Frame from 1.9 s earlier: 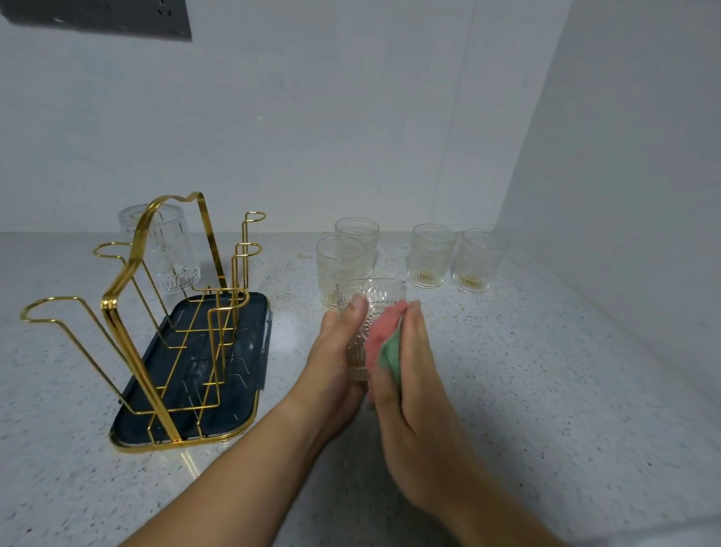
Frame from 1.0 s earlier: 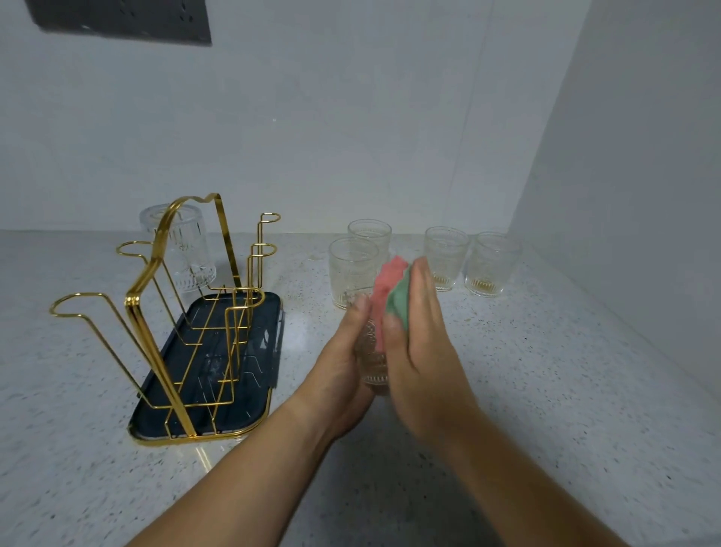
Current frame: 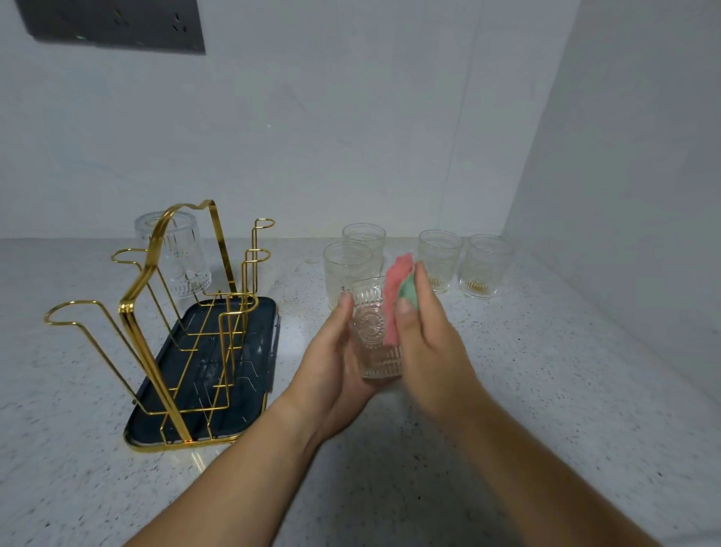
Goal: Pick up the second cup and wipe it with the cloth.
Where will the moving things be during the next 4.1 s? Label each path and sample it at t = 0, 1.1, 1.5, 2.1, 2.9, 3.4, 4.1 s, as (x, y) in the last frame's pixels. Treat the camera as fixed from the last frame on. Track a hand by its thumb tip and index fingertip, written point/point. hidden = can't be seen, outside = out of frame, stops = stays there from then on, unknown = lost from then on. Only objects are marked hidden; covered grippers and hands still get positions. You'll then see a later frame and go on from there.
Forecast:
clear patterned glass cup: (379, 327) (380, 329) (374, 325) (387, 328) (392, 325) (402, 340) (399, 346)
green and pink cloth: (400, 293) (404, 294) (391, 343) (429, 323) (414, 317) (396, 359) (391, 367)
left hand: (345, 297)/(389, 300) (360, 300)/(403, 304) (353, 288)/(393, 301) (387, 312)/(397, 314) (380, 308)/(394, 308) (389, 311)/(413, 324) (391, 313)/(396, 331)
right hand: (401, 295)/(417, 257) (402, 301)/(420, 259) (386, 354)/(409, 300) (428, 323)/(414, 338) (413, 331)/(401, 313) (397, 405)/(379, 360) (383, 407)/(364, 383)

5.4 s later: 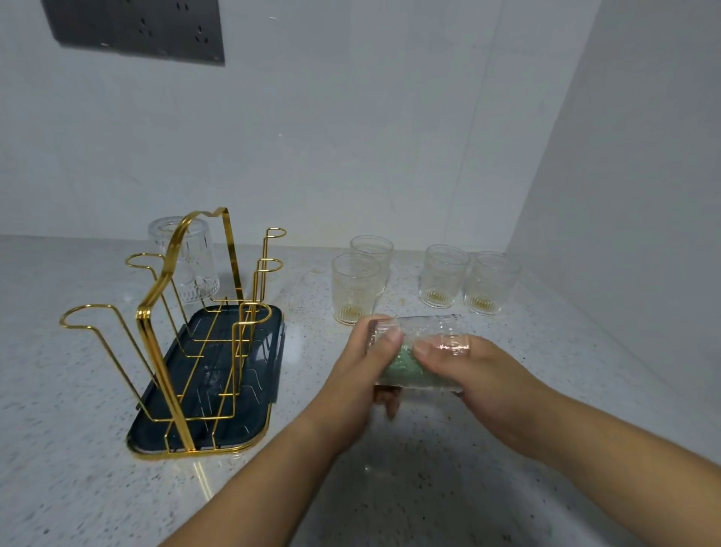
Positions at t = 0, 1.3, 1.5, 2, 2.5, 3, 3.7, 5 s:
clear patterned glass cup: (419, 353) (412, 365) (418, 360) (410, 369) (417, 371) (389, 338) (390, 335) (421, 386)
green and pink cloth: (406, 365) (396, 382) (406, 375) (379, 375) (390, 379) (444, 327) (422, 333) (452, 400)
left hand: (401, 325)/(407, 332) (386, 320)/(415, 368) (397, 318)/(429, 350) (386, 321)/(416, 380) (400, 326)/(413, 374) (362, 310)/(371, 331) (388, 337)/(378, 323) (399, 337)/(446, 411)
right hand: (414, 347)/(392, 379) (402, 409)/(386, 396) (409, 384)/(395, 387) (408, 415)/(387, 405) (399, 419)/(380, 400) (461, 314)/(451, 330) (423, 305)/(399, 329) (454, 390)/(445, 411)

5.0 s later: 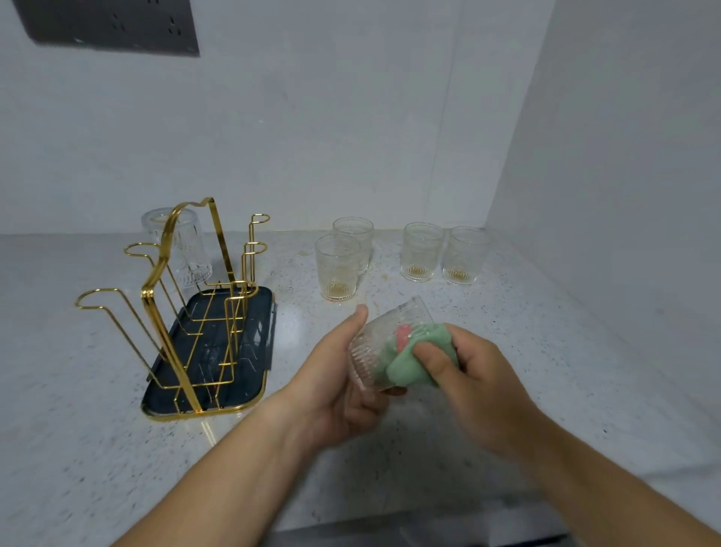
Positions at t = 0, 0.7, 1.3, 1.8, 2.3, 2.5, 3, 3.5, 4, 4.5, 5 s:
clear patterned glass cup: (390, 344) (364, 342) (369, 340) (375, 334) (380, 346) (371, 352) (386, 371) (354, 318) (369, 322) (375, 328) (380, 336)
green and pink cloth: (415, 353) (396, 354) (392, 350) (395, 329) (411, 325) (397, 345) (425, 323) (406, 343) (414, 342) (413, 350) (414, 353)
left hand: (371, 304)/(410, 362) (342, 300)/(376, 354) (349, 299)/(379, 360) (355, 301)/(390, 346) (388, 334)/(389, 336) (350, 316)/(400, 375) (383, 348)/(427, 369) (385, 323)/(367, 293) (419, 322)/(365, 294) (414, 339)/(372, 301) (419, 351)/(377, 310)
right hand: (416, 344)/(409, 362) (387, 353)/(379, 367) (381, 366)/(383, 378) (396, 333)/(385, 354) (419, 310)/(398, 338) (400, 350)/(385, 364) (434, 309)/(413, 337) (446, 320)/(400, 314) (402, 338)/(369, 321) (402, 343)/(364, 330) (406, 349)/(369, 337)

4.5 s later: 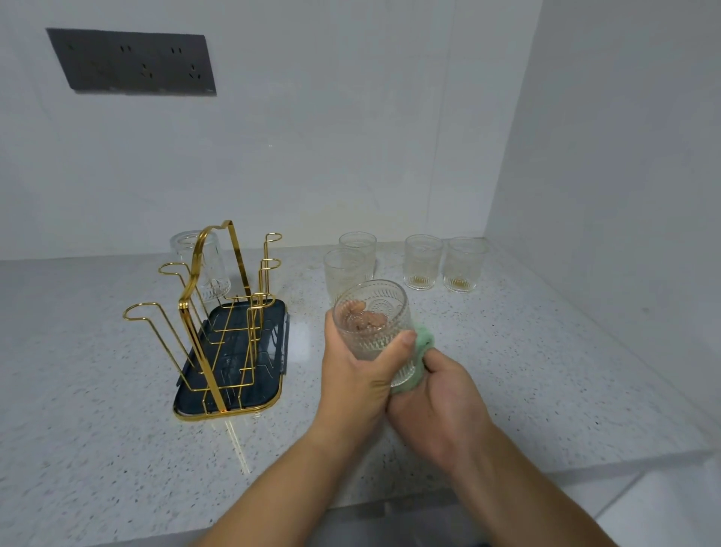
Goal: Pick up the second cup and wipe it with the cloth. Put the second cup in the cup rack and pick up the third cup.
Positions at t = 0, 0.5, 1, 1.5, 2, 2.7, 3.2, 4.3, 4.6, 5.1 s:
clear patterned glass cup: (377, 330) (382, 337) (377, 349) (378, 348) (358, 316) (302, 215) (279, 209) (272, 261) stops
green and pink cloth: (418, 354) (420, 358) (471, 333) (452, 381) (462, 378) stops
left hand: (412, 339)/(374, 306) (418, 350)/(379, 315) (410, 347)/(375, 323) (408, 346)/(379, 321) (368, 307)/(356, 284) (300, 169)/(292, 184) (267, 203)/(269, 187) (269, 216)/(259, 240) stops
right hand: (403, 344)/(369, 334) (407, 350)/(374, 340) (473, 334)/(463, 337) (445, 348)/(441, 338) (385, 324)/(345, 320) (316, 182)/(325, 166) (264, 193)/(277, 153) (254, 261)/(262, 209) (256, 261)/(266, 209) (262, 255)/(274, 216)

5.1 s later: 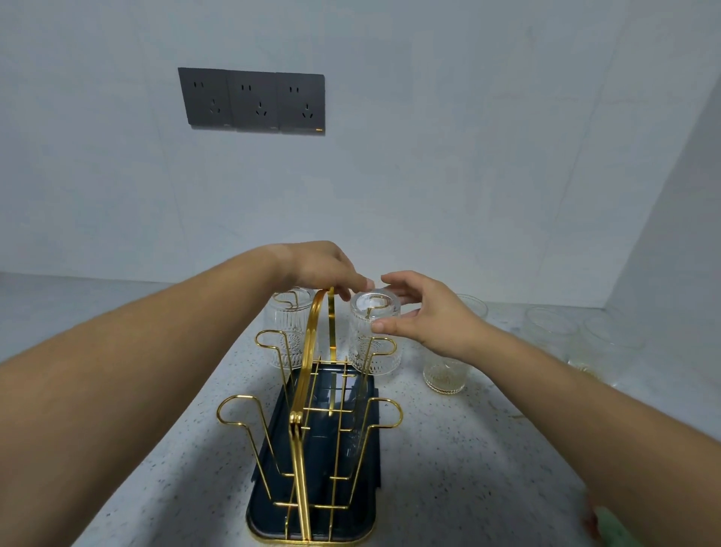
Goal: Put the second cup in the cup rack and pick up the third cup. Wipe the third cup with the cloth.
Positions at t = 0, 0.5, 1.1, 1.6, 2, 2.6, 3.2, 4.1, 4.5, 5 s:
green and pink cloth: (608, 527) (608, 527) (608, 527) (608, 527) (608, 527) (608, 527) (618, 502) (515, 411) (508, 386) (523, 375)
clear patterned glass cup: (446, 369) (446, 369) (446, 369) (460, 355) (495, 368) (523, 449) (519, 459) (507, 414) (495, 413) (510, 417)
left hand: (376, 283)/(361, 298) (466, 243)/(448, 240) (514, 378)/(448, 353) (458, 334)/(446, 331) (477, 361)/(472, 339) (514, 431)/(516, 414) (512, 435)/(517, 424) (519, 385)/(505, 383) (501, 380)/(491, 385) (506, 389)/(505, 391)
right hand: (368, 327)/(381, 276) (510, 309)/(510, 288) (530, 391)/(528, 359) (455, 374)/(461, 337) (498, 373)/(499, 344) (568, 462)/(563, 436) (622, 482)/(619, 503) (538, 411)/(558, 361) (520, 386)/(513, 346) (550, 385)/(544, 333)

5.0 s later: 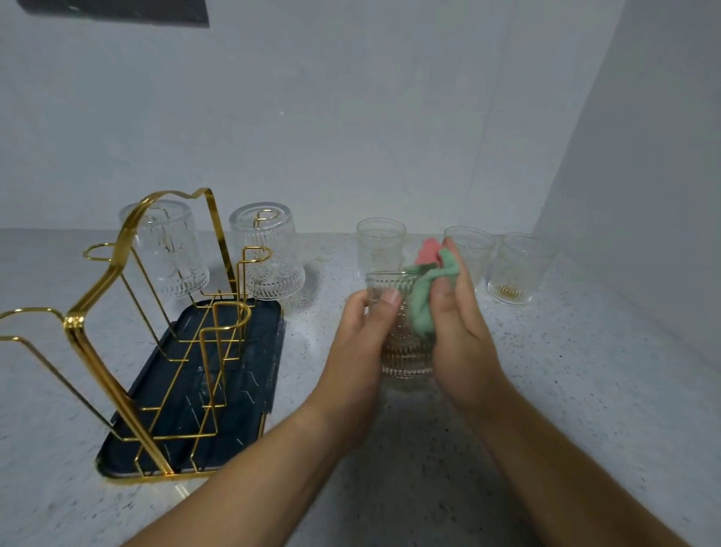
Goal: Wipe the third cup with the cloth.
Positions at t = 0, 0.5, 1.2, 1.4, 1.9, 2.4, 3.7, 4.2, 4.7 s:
green and pink cloth: (429, 286) (400, 312) (399, 315) (410, 277) (410, 288) (420, 281) (418, 342) (435, 330) (438, 324)
clear patterned glass cup: (402, 324) (373, 315) (373, 311) (386, 320) (381, 319) (390, 327) (378, 336) (393, 338) (395, 335)
left hand: (397, 293)/(404, 302) (388, 298)/(377, 298) (393, 292)/(380, 302) (385, 283)/(402, 289) (392, 283)/(399, 283) (379, 296)/(413, 292) (402, 293)/(378, 313) (421, 290)/(391, 311) (393, 277)/(387, 313)
right hand: (438, 281)/(442, 233) (397, 304)/(406, 260) (395, 308)/(422, 254) (412, 267)/(433, 224) (407, 277)/(421, 236) (419, 270)/(440, 223) (415, 334)/(423, 267) (436, 318)/(434, 250) (450, 313)/(444, 248)

